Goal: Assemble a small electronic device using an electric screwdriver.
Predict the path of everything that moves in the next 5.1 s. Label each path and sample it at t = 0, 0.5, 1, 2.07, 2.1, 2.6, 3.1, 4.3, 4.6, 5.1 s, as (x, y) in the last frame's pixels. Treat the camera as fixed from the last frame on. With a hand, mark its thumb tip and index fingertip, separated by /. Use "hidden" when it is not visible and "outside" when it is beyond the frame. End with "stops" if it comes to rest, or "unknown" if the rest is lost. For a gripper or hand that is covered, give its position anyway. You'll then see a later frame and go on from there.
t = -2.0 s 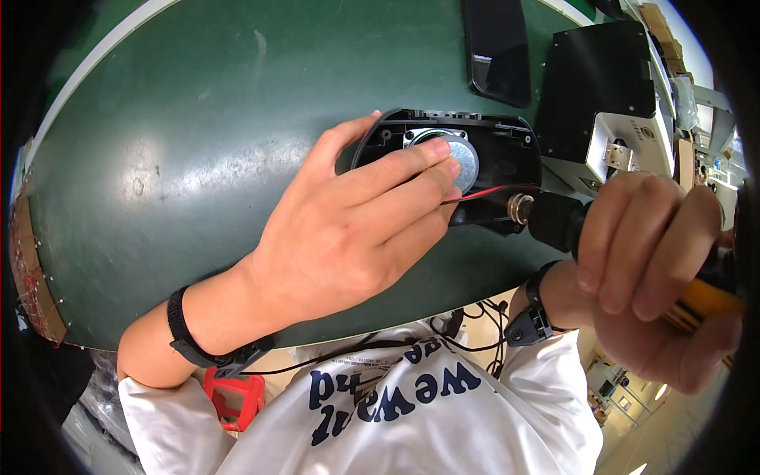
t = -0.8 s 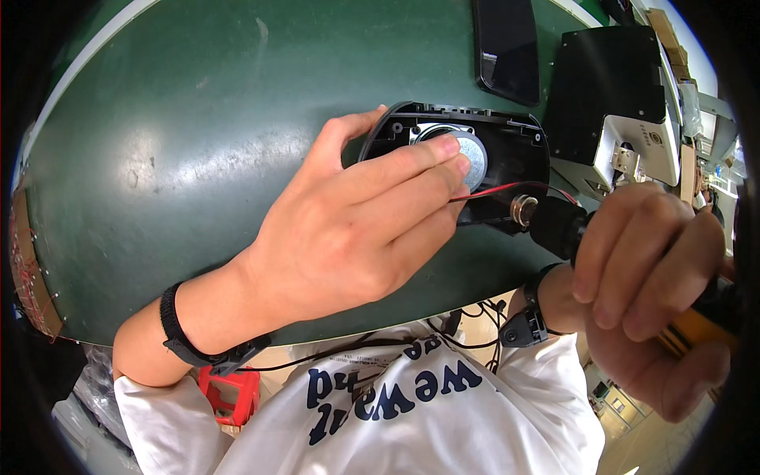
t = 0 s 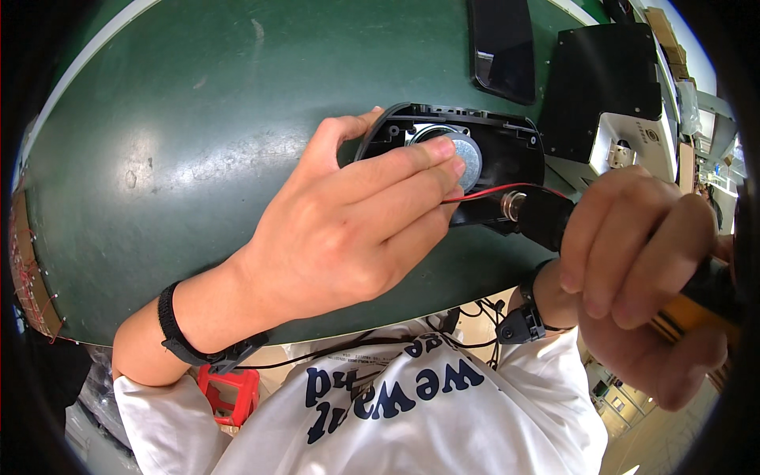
black plastic housing with speaker and red wire: (460, 165) (466, 159) (402, 130) hidden hidden outside stops
yellow electric screwdriver: (665, 279) (671, 264) hidden hidden hidden hidden hidden hidden hidden hidden
left hand: (414, 213)/(435, 197) (418, 217)/(458, 186) (380, 195)/(423, 152) unknown

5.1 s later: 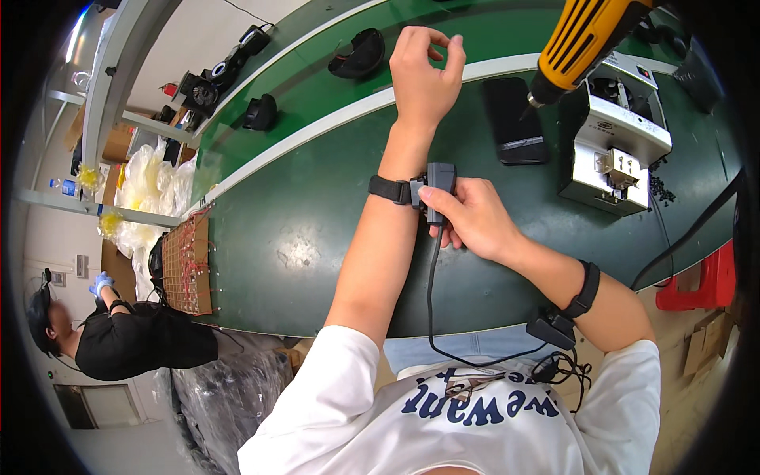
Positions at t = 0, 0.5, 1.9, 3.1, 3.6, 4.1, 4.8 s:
left hand: (458, 38)/(443, 44) (431, 30)/(437, 45) (517, 260)/(505, 221) (133, 353)/(71, 296) (82, 318)/(84, 271) (155, 460)/(126, 415) outside
right hand: (423, 190)/(433, 216) (411, 209)/(417, 223) (403, 70)/(409, 68) (520, 235)/(536, 184) (257, 113)/(252, 75) unknown

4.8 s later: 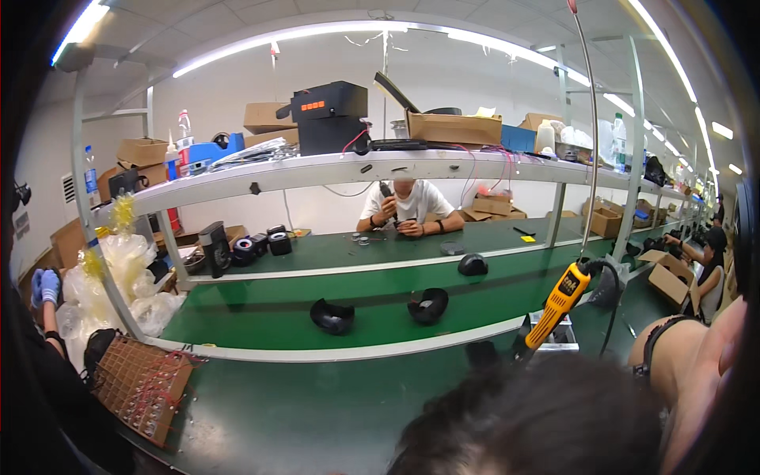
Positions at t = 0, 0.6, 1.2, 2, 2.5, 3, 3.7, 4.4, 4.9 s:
yellow electric screwdriver: (556, 306) (556, 306) (556, 306) (556, 306) (541, 313) (488, 357) (529, 351) stops
left hand: outside (403, 330)/(396, 332) (420, 360)/(411, 364) (418, 359)/(410, 362) (404, 367)/(401, 365) (447, 427)/(451, 410) (463, 415)/(468, 406) (455, 412)/(463, 407) (457, 415)/(451, 414)
right hand: (599, 230)/(602, 207) (652, 182)/(652, 172) (618, 219)/(623, 198) (578, 366)/(598, 345) (511, 332)/(506, 312) (462, 382)/(461, 364) (515, 364)/(516, 345) stops

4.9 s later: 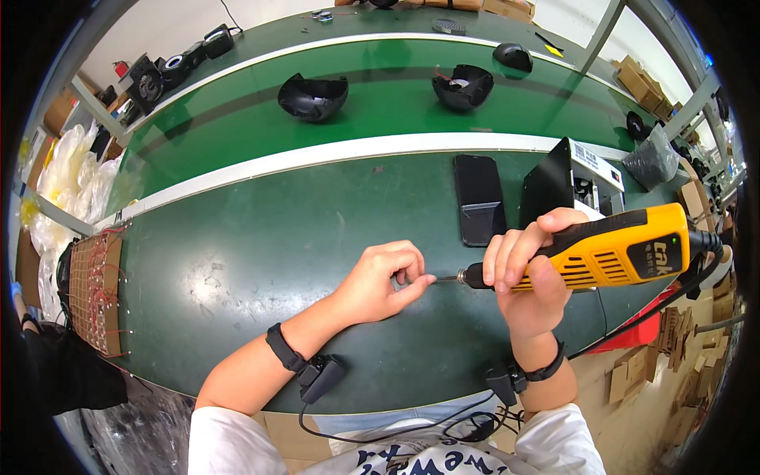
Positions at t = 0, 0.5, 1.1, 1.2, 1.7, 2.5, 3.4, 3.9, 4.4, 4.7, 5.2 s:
yellow electric screwdriver: (590, 254) (575, 256) (571, 246) (592, 253) (619, 278) (601, 273) (608, 266) (595, 269) (595, 277) (586, 275) (558, 279)
left hand: (425, 282)/(416, 281) (429, 288)/(435, 280) (427, 283)/(433, 278) (428, 284)/(433, 280) (428, 287)/(433, 282) (430, 287)/(428, 279) (421, 283)/(419, 276) (431, 290)/(431, 283) (425, 283)/(436, 271) (424, 285)/(415, 280) (424, 289)/(427, 281)
right hand: (541, 260)/(546, 211) (538, 265)/(543, 214) (538, 261)/(543, 209) (538, 265)/(543, 216) (529, 262)/(535, 220) (506, 255)/(516, 218) (520, 263)/(533, 215) (519, 274)/(521, 218) (524, 269)/(535, 217) (530, 271)/(537, 219) (536, 273)/(540, 215)

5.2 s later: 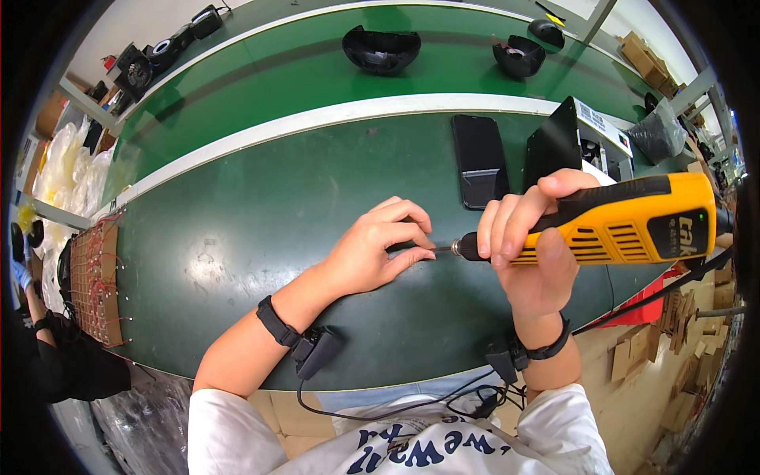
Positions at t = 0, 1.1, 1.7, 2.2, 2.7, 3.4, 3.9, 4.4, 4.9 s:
yellow electric screwdriver: (600, 224) (609, 219) (589, 217) (595, 216) (577, 199) (526, 188) (575, 78) (515, 24) (515, 24)
left hand: (425, 256)/(427, 247) (409, 264)/(410, 256) (420, 250)/(420, 242) (427, 256)/(427, 245) (422, 235)/(401, 237) (435, 252)/(427, 245) (400, 213)/(397, 206) (320, 169)/(314, 169) (284, 195)/(276, 187)
right hand: (550, 235)/(551, 170) (580, 233)/(565, 163) (524, 229)/(533, 173) (548, 232)/(551, 170) (548, 218)/(550, 169) (489, 212)/(493, 172) (450, 180)/(429, 171) (436, 187)/(430, 195) (560, 249)/(561, 247)

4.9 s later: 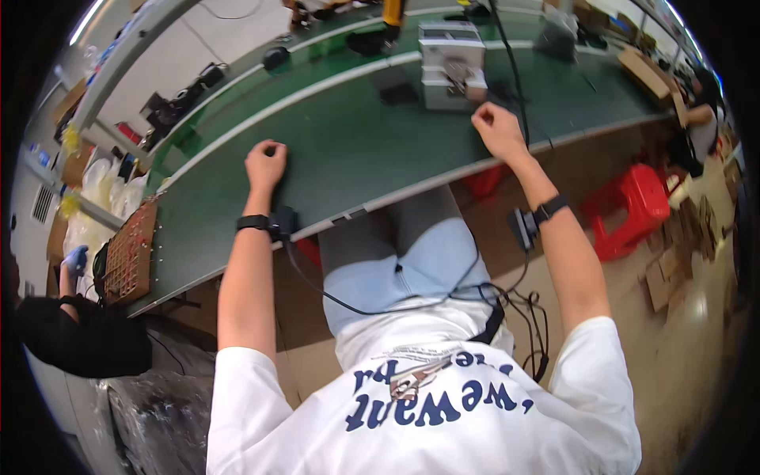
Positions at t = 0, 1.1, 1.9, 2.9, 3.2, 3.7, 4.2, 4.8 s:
yellow electric screwdriver: (392, 14) (392, 14) (415, 34) (458, 28) (460, 23) (461, 26) (466, 18) (466, 23)
left hand: (281, 145)/(276, 145) (321, 141)/(315, 135) (353, 101)/(352, 102) (351, 105)/(354, 102) (352, 107)/(356, 105) (349, 108)/(353, 103) (350, 107)/(354, 104) (350, 104)/(354, 110)
right hand: (475, 117)/(479, 119) (427, 76)/(439, 63) (315, 24)/(317, 29) (331, 14)/(329, 18) (332, 12)/(330, 17) (328, 13)/(329, 18) (333, 11)/(334, 16) (331, 7)/(335, 12)

